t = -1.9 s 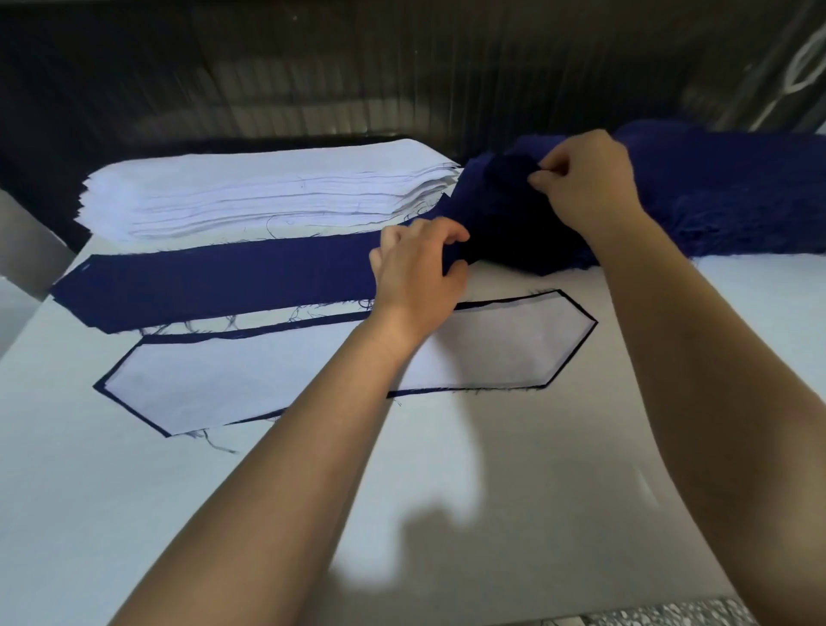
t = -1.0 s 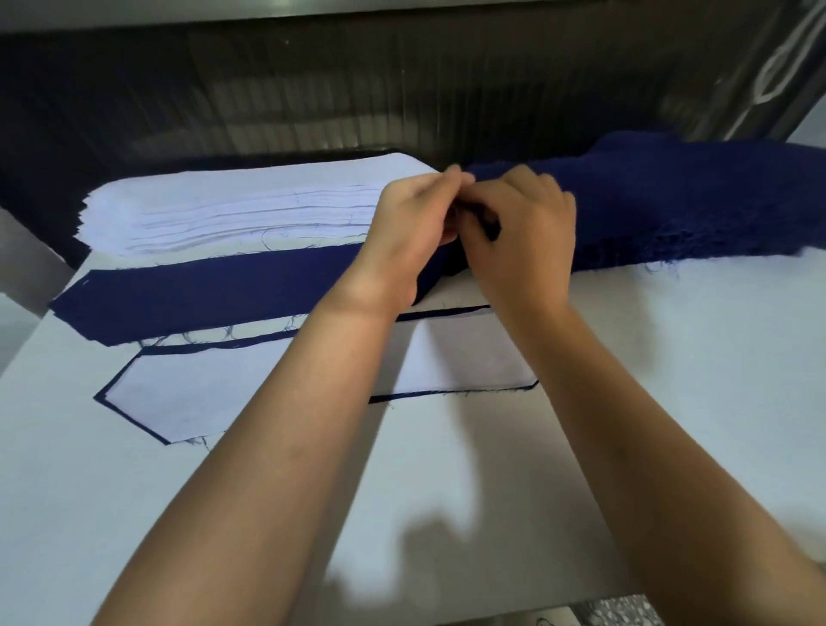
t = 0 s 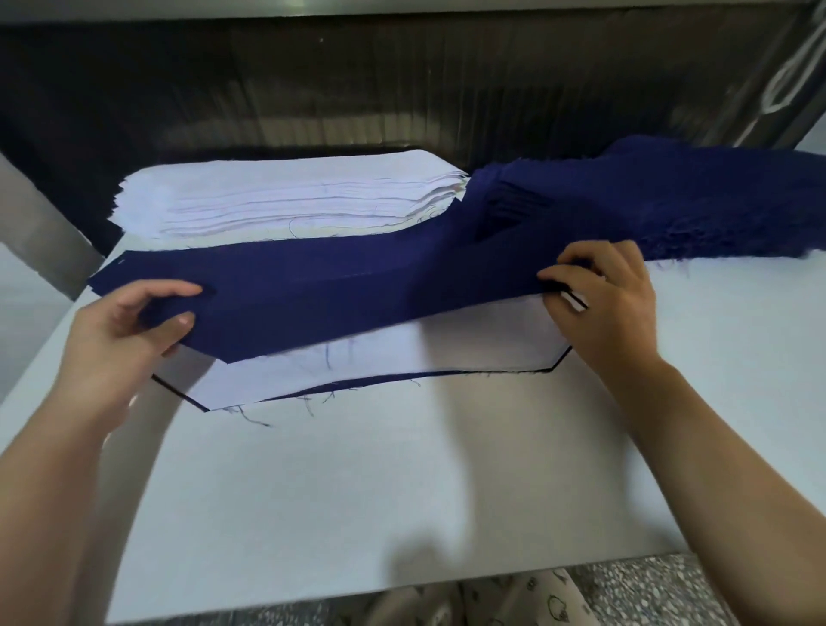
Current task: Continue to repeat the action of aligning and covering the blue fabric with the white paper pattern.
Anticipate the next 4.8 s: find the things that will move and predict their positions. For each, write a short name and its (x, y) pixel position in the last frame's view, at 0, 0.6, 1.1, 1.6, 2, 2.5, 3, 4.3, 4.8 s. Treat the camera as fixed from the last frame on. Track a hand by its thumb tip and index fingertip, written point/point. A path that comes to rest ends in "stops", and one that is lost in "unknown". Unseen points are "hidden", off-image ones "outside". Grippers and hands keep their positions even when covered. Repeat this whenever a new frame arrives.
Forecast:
blue fabric strip: (381, 294) (371, 339) (371, 341) (371, 341) (373, 342) (374, 341) (373, 343) (301, 269) (291, 270)
left hand: (189, 316)/(197, 287) (168, 342)/(185, 327) (167, 352)/(176, 339) (173, 356)/(179, 341) (175, 340)/(131, 334) (177, 344)/(170, 353) (199, 363)/(211, 366) (122, 249)/(128, 254) (165, 253)/(122, 250)
right hand: (554, 279)/(545, 269) (551, 341)/(519, 327) (550, 340)/(519, 330) (564, 339)/(527, 335) (569, 316)/(540, 312) (557, 319)/(548, 288) (569, 321)/(529, 315) (443, 259)/(431, 249) (461, 242)/(447, 231)

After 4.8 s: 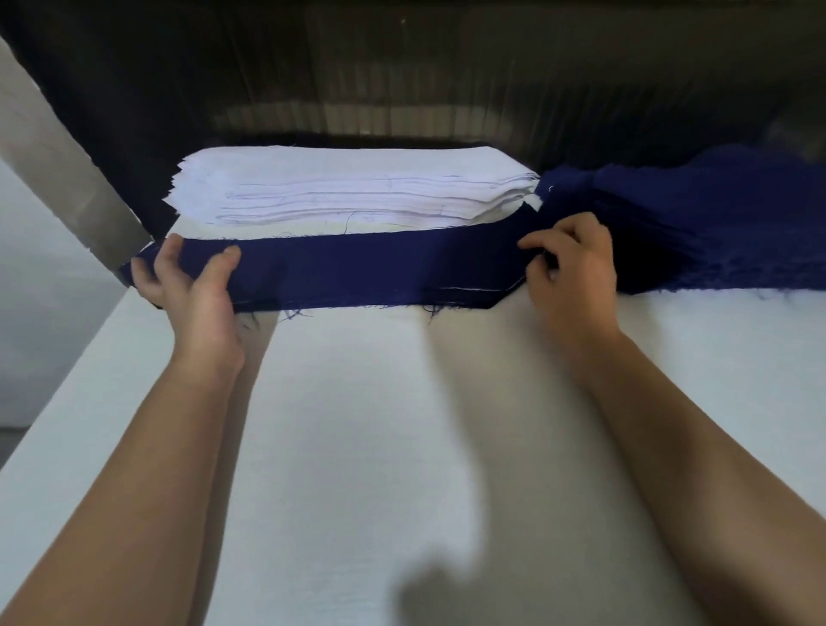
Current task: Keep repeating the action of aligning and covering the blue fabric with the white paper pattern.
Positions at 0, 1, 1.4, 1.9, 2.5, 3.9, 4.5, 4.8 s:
blue fabric strip: hidden (783, 185) (821, 183) outside outside (472, 376) (442, 372) (451, 392)
left hand: (228, 243)/(183, 235) (568, 208)/(577, 186) (601, 194)/(598, 174) (669, 143)/(671, 126) (602, 155)/(626, 149) (278, 375)/(283, 345) (302, 369)/(296, 352) (302, 270)/(289, 253)
right hand: (542, 253)/(526, 239) (624, 181)/(614, 198) (631, 175)/(648, 180) (661, 161)/(679, 135) (699, 198)/(697, 159) (558, 336)/(559, 300) (517, 314)/(522, 265) (483, 227)/(493, 183)

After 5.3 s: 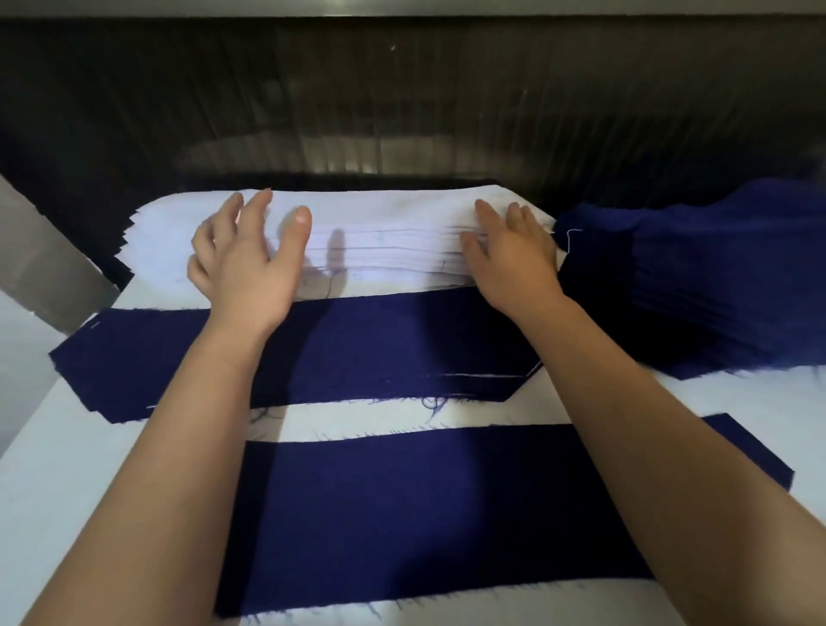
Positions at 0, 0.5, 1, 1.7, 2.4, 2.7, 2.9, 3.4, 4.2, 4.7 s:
white paper pattern: (342, 210) (361, 207) (386, 213) (454, 406) (470, 470) (471, 475) (467, 476) (472, 488) (469, 498) (469, 497)
left hand: (296, 209)/(269, 186) (329, 245)/(280, 222) (262, 224)/(261, 207) (247, 423)/(269, 410) (242, 497)/(272, 485) (200, 512)/(263, 495) (236, 474)/(247, 490) (225, 508)/(273, 474) (185, 514)/(239, 494) (185, 508)/(238, 485)
right hand: (468, 229)/(484, 196) (467, 243)/(483, 201) (511, 209)/(507, 206) (675, 380)/(674, 386) (715, 440)/(691, 453) (734, 455)/(718, 475) (702, 451)/(699, 432) (702, 454)/(684, 444) (725, 487)/(698, 429) (717, 484)/(676, 457)

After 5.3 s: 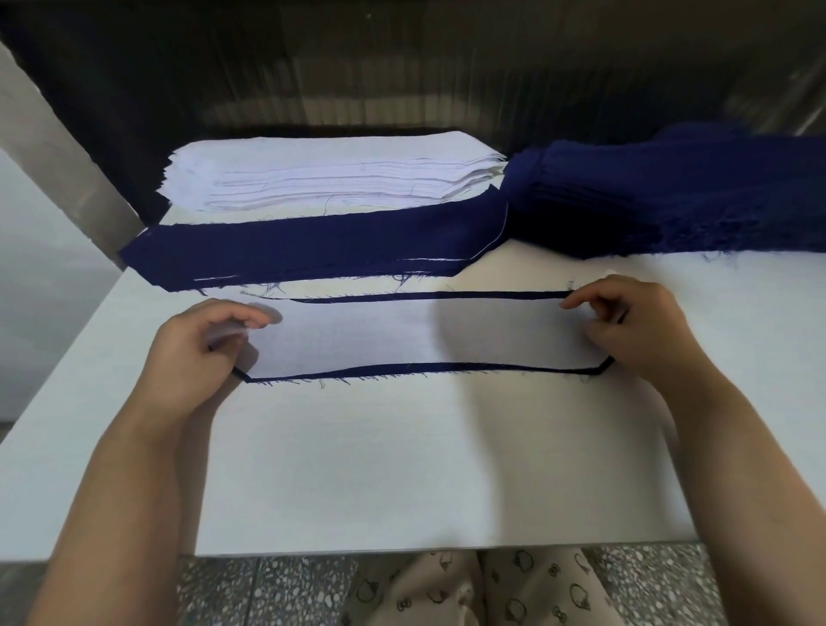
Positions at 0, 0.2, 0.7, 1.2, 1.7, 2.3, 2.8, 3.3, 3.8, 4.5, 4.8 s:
white paper pattern: (332, 148) (332, 148) (332, 148) (332, 148) (332, 148) (336, 149) (343, 151) (356, 187) (402, 276) (419, 325) (419, 326)
left hand: (224, 340)/(264, 327) (226, 342)/(262, 326) (226, 346)/(269, 323) (238, 331)/(264, 318) (224, 273)/(237, 259) (245, 157)/(236, 146) (232, 177)/(228, 164) (216, 200)/(228, 198) (242, 285)/(251, 281) (246, 322)/(265, 314) (230, 324)/(245, 312)
right hand: (594, 326)/(565, 308) (593, 330)/(560, 314) (595, 335)/(556, 321) (591, 305)/(580, 297) (505, 268)/(489, 253) (429, 157)/(446, 147) (455, 156)/(460, 155) (478, 150)/(463, 142) (561, 255)/(542, 250) (576, 290)/(561, 285) (584, 311)/(559, 294)

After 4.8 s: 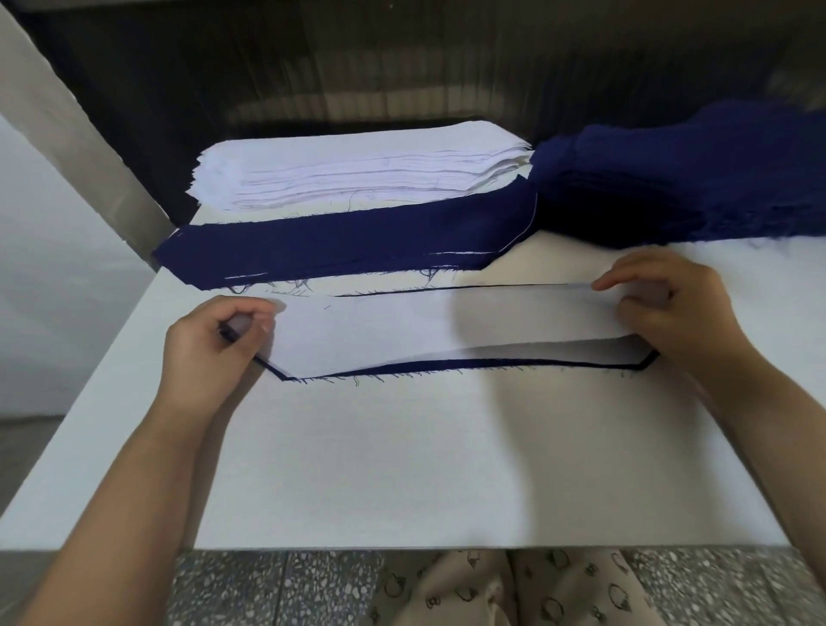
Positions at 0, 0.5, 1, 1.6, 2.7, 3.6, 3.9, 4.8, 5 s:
white paper pattern: (449, 320) (448, 325) (447, 324) (444, 325) (444, 326) (445, 344) stops
blue fabric strip: hidden hidden hidden hidden hidden (790, 136) (800, 133) outside (795, 121)
left hand: (261, 320)/(276, 308) (258, 325)/(270, 307) (256, 328)/(272, 307) (255, 328)/(271, 307) (251, 316)/(269, 301) (441, 202)/(454, 189) (503, 195)/(518, 186) (521, 155)/(541, 123) (577, 116)/(596, 78)
right hand: (622, 303)/(596, 285) (615, 304)/(586, 293) (627, 314)/(593, 296) (630, 330)/(591, 316) (628, 292)/(613, 288) (639, 151)/(624, 157) (621, 152)/(618, 153) (647, 93)/(649, 96) (562, 137)/(569, 137)

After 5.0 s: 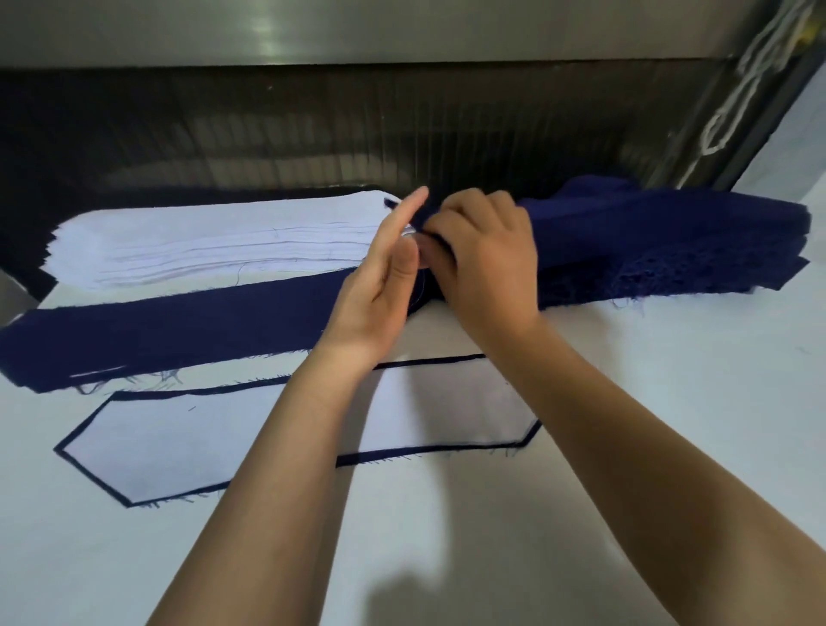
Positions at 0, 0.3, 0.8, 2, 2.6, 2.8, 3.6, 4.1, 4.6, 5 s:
blue fabric strip: (346, 459) (346, 459) (346, 459) (346, 459) (346, 459) (346, 459) (330, 455) (329, 454) (282, 397) (253, 347)
white paper pattern: (361, 413) (361, 413) (361, 413) (361, 413) (361, 413) (361, 413) (357, 435) (357, 434) (386, 376) (270, 337)
blue fabric strip: (607, 226) (559, 250) (386, 307) (302, 422) (309, 424) (308, 429) (315, 425) (315, 424) (260, 360) (232, 320)
left hand: (414, 224)/(437, 183) (374, 276)/(391, 262) (209, 356)/(227, 346) (55, 449)/(82, 429) (83, 446)/(100, 431) (77, 451)/(102, 433) (85, 440)/(106, 399) (103, 437)/(127, 414) (50, 369)/(60, 340) (80, 326)/(75, 312)
right hand: (423, 228)/(433, 226) (420, 306)/(407, 273) (518, 287)/(508, 247) (533, 384)/(503, 379) (550, 390)/(516, 385) (543, 395)/(512, 398) (528, 386)/(527, 329) (539, 387)/(505, 374) (505, 329)/(482, 335) (418, 288)/(407, 288)

